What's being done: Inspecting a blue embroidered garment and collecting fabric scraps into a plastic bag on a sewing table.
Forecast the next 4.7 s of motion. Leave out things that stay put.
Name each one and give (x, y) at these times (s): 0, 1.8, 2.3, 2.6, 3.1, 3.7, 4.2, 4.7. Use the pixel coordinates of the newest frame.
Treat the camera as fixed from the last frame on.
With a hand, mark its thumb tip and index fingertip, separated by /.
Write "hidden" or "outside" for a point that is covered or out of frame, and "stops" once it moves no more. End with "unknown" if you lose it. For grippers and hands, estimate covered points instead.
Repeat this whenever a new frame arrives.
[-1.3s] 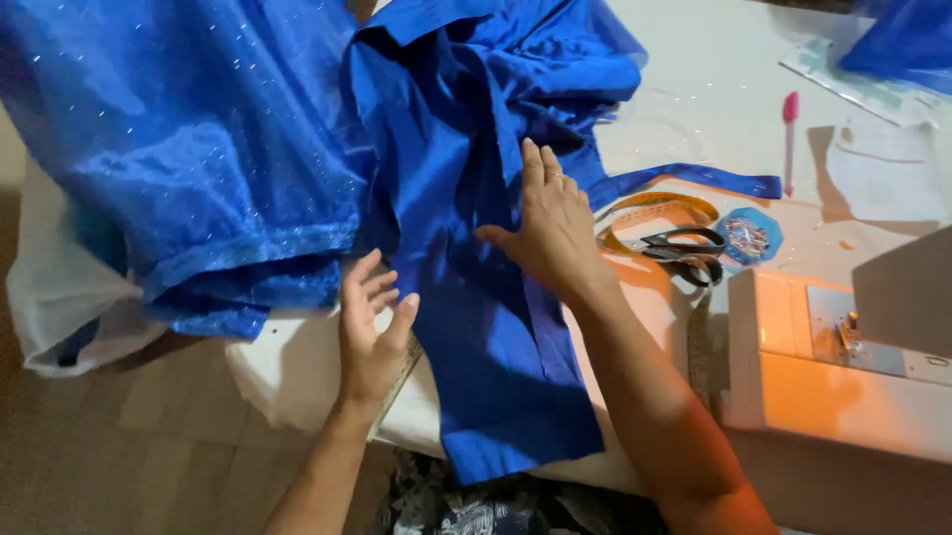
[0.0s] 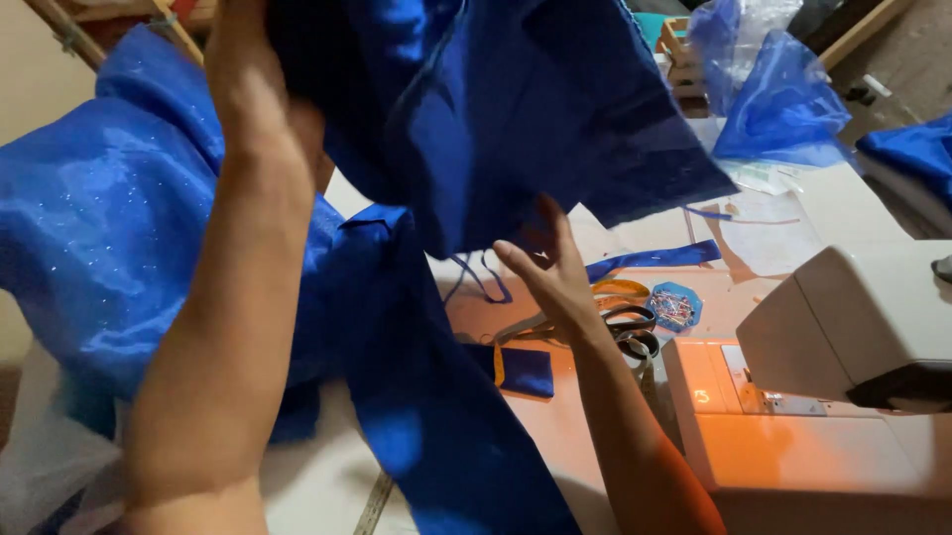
blue embroidered bodice: (491, 111) (291, 294) (387, 416) (376, 434) (387, 425) (379, 381) (366, 385) (367, 385)
right hand: (501, 245)/(544, 197) (554, 240)/(562, 237) (604, 414)/(594, 365) (581, 433)/(573, 375) (482, 290)/(480, 286) (495, 291)/(503, 260) outside/(421, 479) outside/(423, 482)

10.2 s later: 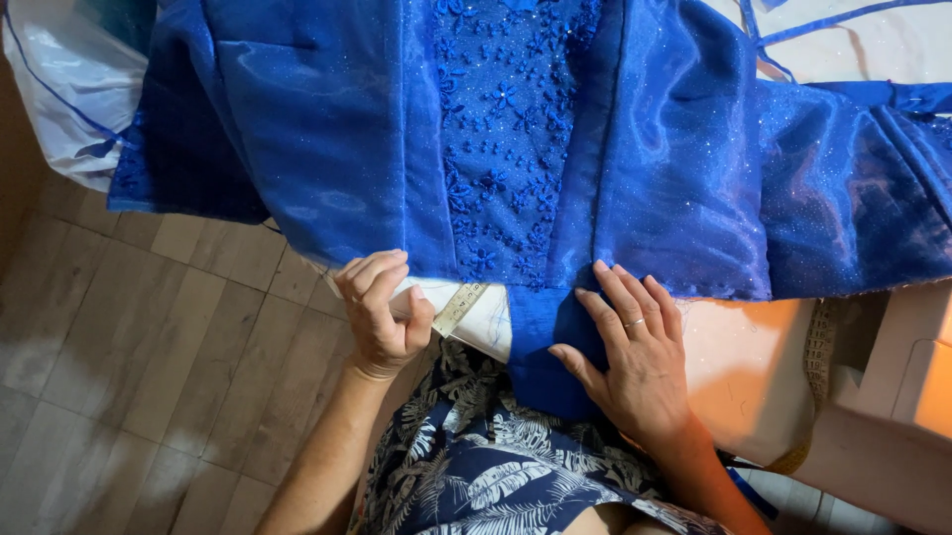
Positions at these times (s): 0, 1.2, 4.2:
left hand: (414, 289)/(403, 269) (415, 288)/(403, 264) outside
right hand: (551, 345)/(579, 291) (551, 347)/(580, 291) outside

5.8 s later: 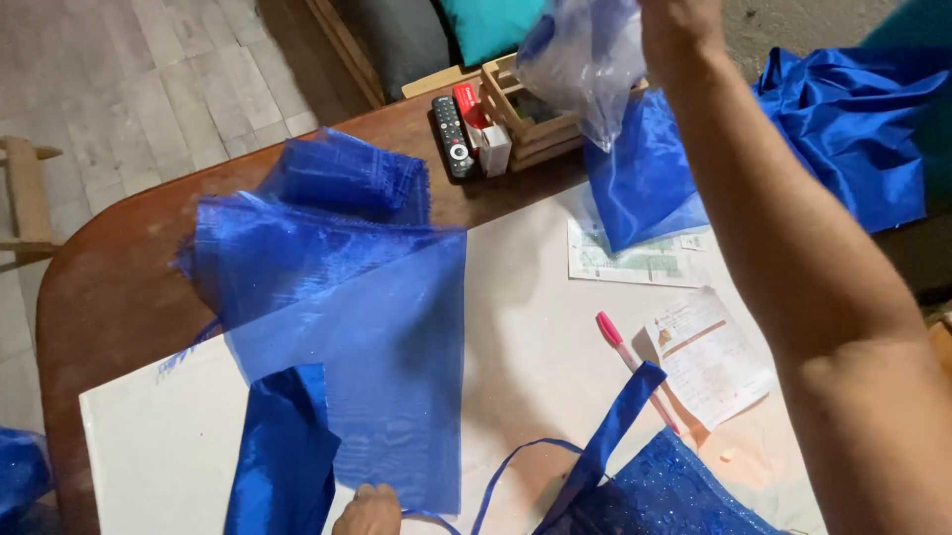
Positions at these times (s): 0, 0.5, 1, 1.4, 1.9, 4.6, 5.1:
left hand: (375, 505)/(378, 503) outside/(400, 526) outside outside outside outside outside

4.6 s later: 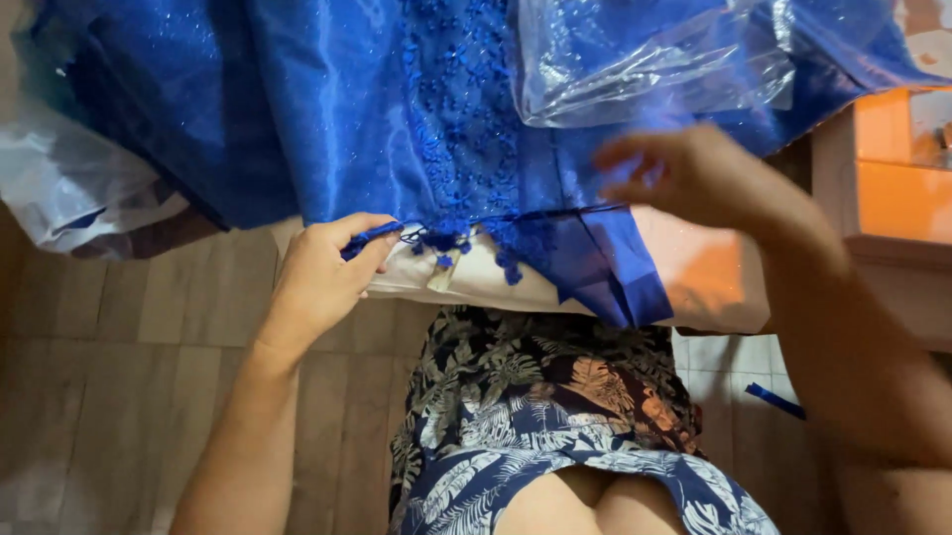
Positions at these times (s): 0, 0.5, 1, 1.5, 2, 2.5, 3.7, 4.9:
clear plastic bag: (654, 62) (634, 27) (582, 41) stops
blue floral lace trim: (469, 238) (447, 243) (438, 238) (441, 246) (491, 234) (477, 233) (390, 244) (372, 266)
left hand: (393, 238)/(400, 227) (360, 250)/(361, 241) (337, 256)/(341, 249) (352, 253)/(360, 251) (453, 265)/(443, 260) (366, 262)/(365, 260) (226, 218)/(221, 210) (207, 204)/(209, 212)
right hand: (610, 197)/(593, 167) (607, 63)/(635, 19) (534, 222)/(537, 214) (548, 219)/(550, 213) (624, 189)/(622, 186) (700, 152)/(700, 150) (605, 181)/(591, 179) (511, 316)/(492, 311)

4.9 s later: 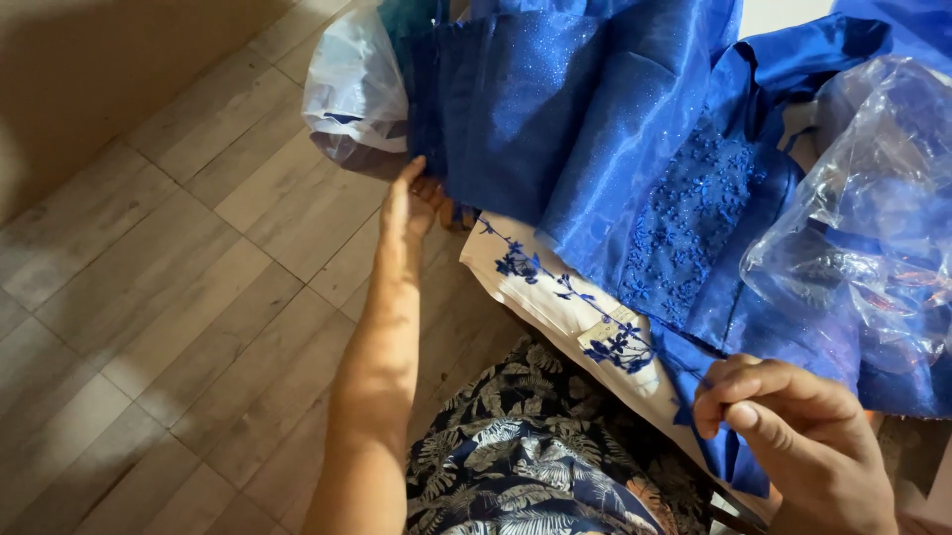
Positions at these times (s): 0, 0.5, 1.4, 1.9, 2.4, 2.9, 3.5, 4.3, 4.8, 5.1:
blue embroidered bodice: (687, 215) (700, 212) (701, 191) (703, 191) (702, 190) (699, 189) stops
blue floral lace trim: (558, 290) (485, 222) (448, 191) (448, 198) (453, 197) (456, 201) (468, 207) (479, 211) (494, 218) (493, 218)
left hand: (425, 160)/(417, 166) (281, 13)/(267, 19) (283, 10)/(267, 11) (284, 15)/(273, 15) (294, 45)/(287, 28) (308, 75)/(286, 38) (327, 93)/(324, 85) (331, 129)/(333, 133) (374, 145)/(372, 147) (339, 123)/(339, 127)
right hand: (736, 405)/(718, 391) (737, 323)/(720, 307) (598, 281)/(601, 271) (607, 263)/(614, 262) (608, 264)/(616, 260) (621, 260)/(625, 254) (630, 254)/(635, 249) (640, 250)/(646, 239) (638, 259)/(643, 249) (633, 273)/(637, 262)

